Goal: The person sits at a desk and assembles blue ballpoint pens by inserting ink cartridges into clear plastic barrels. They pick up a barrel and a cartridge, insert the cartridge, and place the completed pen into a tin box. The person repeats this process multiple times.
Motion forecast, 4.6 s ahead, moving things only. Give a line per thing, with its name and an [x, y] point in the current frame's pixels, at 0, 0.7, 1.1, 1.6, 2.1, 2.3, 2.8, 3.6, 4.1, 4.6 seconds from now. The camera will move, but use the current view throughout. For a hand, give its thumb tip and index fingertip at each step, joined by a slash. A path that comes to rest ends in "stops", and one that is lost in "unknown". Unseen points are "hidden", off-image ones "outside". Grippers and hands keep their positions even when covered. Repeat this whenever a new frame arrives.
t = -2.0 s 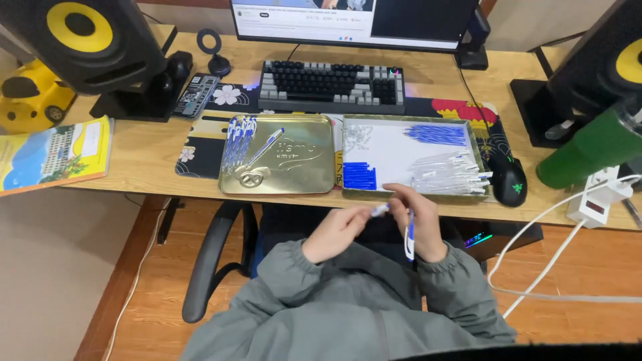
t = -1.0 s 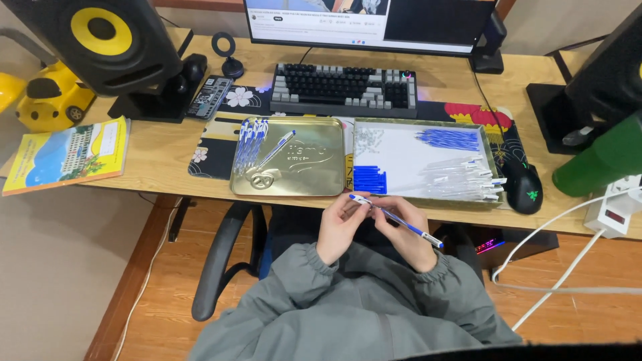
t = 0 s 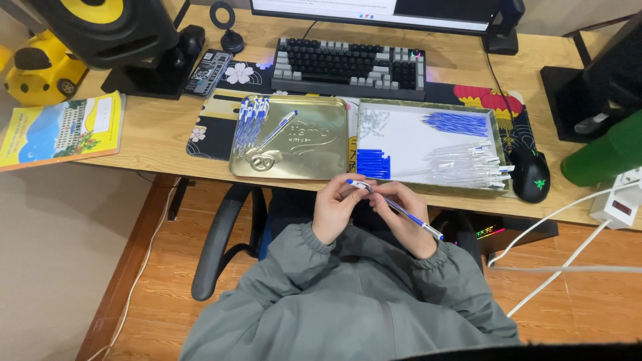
blue and white ballpoint pen: [411, 218] [406, 216] [413, 226] [403, 213] [406, 195] [390, 196] [388, 195] [391, 207] [410, 203] [466, 200]
ballpoint pen with clear barrel: [370, 190] [366, 188] [359, 185] [360, 195] [344, 189] [343, 190] [337, 185] [393, 171] [403, 165] [472, 152]
thin blue ink cartridge: hidden hidden hidden hidden hidden hidden hidden hidden [385, 202] [399, 194]
left hand: [366, 188]/[365, 176] [360, 185]/[363, 174] [366, 189]/[363, 174] [375, 196]/[373, 185] [360, 182]/[362, 177] [360, 183]/[363, 177] [357, 178]/[360, 174] [376, 192]/[380, 188] [384, 209]/[387, 203] [384, 211]/[386, 205]
right hand: [375, 195]/[373, 188] [369, 195]/[369, 188] [378, 195]/[370, 188] [379, 190]/[377, 186] [391, 178]/[390, 174] [386, 182]/[378, 175] [383, 177]/[373, 170] [379, 177]/[379, 174] [392, 169]/[390, 169] [462, 154]/[439, 155]

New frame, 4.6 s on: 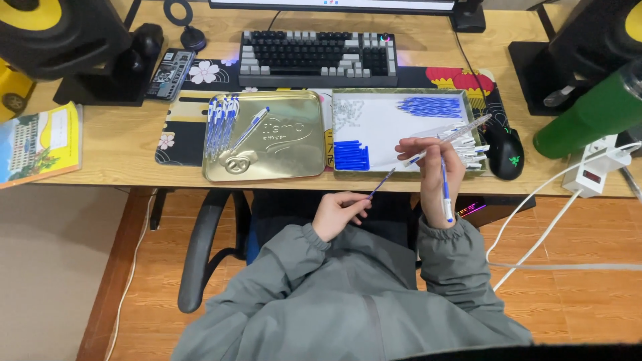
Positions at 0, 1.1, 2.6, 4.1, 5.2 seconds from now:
blue and white ballpoint pen: [445, 189] [380, 115] [468, 157] [390, 189] [389, 213]
ballpoint pen with clear barrel: [447, 139] [365, 102] [435, 149] hidden hidden
ballpoint pen with clear barrel: [249, 129] [249, 129] [249, 129] [352, 161] [352, 189]
thin blue ink cartridge: [381, 183] [373, 170] [402, 120] stops
left hand: [367, 203]/[369, 196] [362, 196]/[363, 190] [283, 152]/[293, 146] [319, 178]/[338, 163] [339, 188]/[337, 172]
right hand: [437, 142]/[415, 144] [359, 112]/[361, 111] [451, 154]/[449, 143] [361, 170]/[361, 156] [352, 196]/[348, 186]

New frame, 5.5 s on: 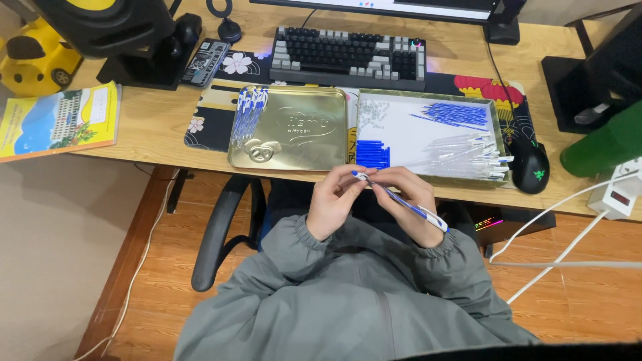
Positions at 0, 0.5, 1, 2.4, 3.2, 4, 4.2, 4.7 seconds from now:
blue and white ballpoint pen: [409, 206] [409, 200] [401, 207] [380, 186] [399, 210] [408, 191] [436, 191] [484, 163]
ballpoint pen with clear barrel: [375, 183] [370, 180] [359, 180] [338, 165] [355, 197] [394, 147] [433, 136] [466, 142]
thin blue ink cartridge: hidden hidden hidden hidden hidden [380, 181] [392, 176] [381, 150]
left hand: [364, 182]/[364, 168] [362, 179]/[360, 165] [369, 183]/[366, 170] [346, 161]/[351, 151] [336, 167]/[341, 164] [378, 189]/[379, 182] [381, 193]/[380, 186] [369, 177]/[370, 171]
right hand: [375, 185]/[371, 178] [372, 180]/[367, 179] [374, 180]/[370, 170] [384, 168]/[376, 162] [367, 188]/[363, 177] [382, 163]/[386, 159] [416, 150]/[417, 148] [478, 142]/[477, 141]

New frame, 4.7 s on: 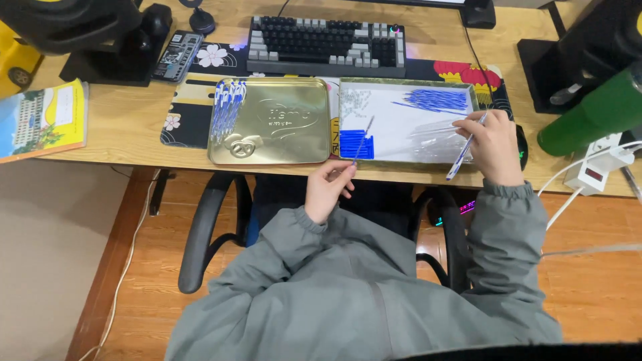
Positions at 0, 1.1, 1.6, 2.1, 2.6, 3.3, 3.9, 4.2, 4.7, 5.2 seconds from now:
blue and white ballpoint pen: [465, 148] [384, 134] [377, 162] [386, 162] [359, 168] [369, 176] [369, 175] [369, 174] [368, 172] [368, 181]
thin blue ink cartridge: [363, 141] [352, 134] [353, 123] hidden hidden hidden hidden hidden hidden hidden
black computer mouse: [520, 147] [520, 147] [520, 147] [520, 147] [504, 145] [500, 133] [499, 134] [495, 139] stops
left hand: [353, 169]/[354, 163] [346, 164]/[347, 162] [348, 165]/[347, 153] [367, 180]/[376, 174] [362, 182]/[373, 181] [370, 191]/[372, 188] [370, 192]/[374, 188] [369, 191]/[374, 188] [369, 189]/[374, 187] [374, 199]/[368, 194]
right hand: [458, 128]/[458, 127] [364, 103]/[365, 121] [349, 135]/[347, 128] [378, 143]/[374, 134] [507, 125]/[522, 115] [494, 139]/[515, 123] [496, 138]/[508, 124] [493, 144]/[500, 128] stops

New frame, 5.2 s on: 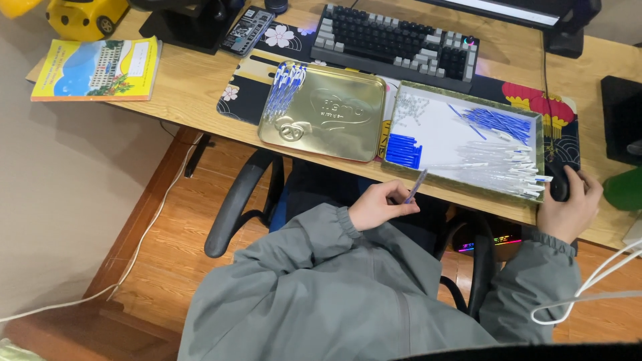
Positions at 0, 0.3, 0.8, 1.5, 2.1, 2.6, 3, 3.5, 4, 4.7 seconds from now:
black computer mouse: [558, 180] [566, 176] [563, 176] [555, 166] [555, 165] [556, 167] stops
left hand: [416, 210]/[410, 204] [416, 204]/[403, 207] [416, 201]/[393, 209] [415, 207]/[387, 209] [415, 198]/[392, 212] [412, 195]/[414, 208] [412, 194]/[414, 210] [412, 195]/[415, 206] stops
right hand: [551, 182]/[565, 168] [557, 179]/[576, 165] [554, 180]/[569, 164] [547, 171]/[567, 154] [546, 173]/[567, 151] [549, 179]/[564, 157] [549, 178]/[570, 157] [552, 175]/[570, 161] [548, 176]/[564, 159] [551, 175]/[575, 161]

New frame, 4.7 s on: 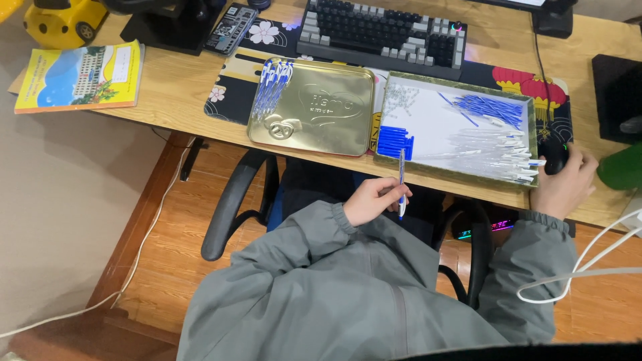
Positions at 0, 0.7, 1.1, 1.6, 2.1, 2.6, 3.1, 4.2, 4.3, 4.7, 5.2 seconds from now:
left hand: [404, 189]/[410, 197] [402, 189]/[408, 190] [403, 190]/[408, 191] [403, 191]/[407, 191] [404, 191]/[408, 192] [409, 201]/[409, 198] stops
right hand: [545, 160]/[568, 145] [547, 162]/[563, 147] [546, 163]/[568, 146] [542, 169]/[557, 143] [543, 167]/[572, 154] [549, 160]/[571, 147] [545, 167]/[565, 147] [541, 165]/[563, 143] [541, 168]/[555, 143] [540, 166]/[548, 146] [539, 166]/[548, 146]

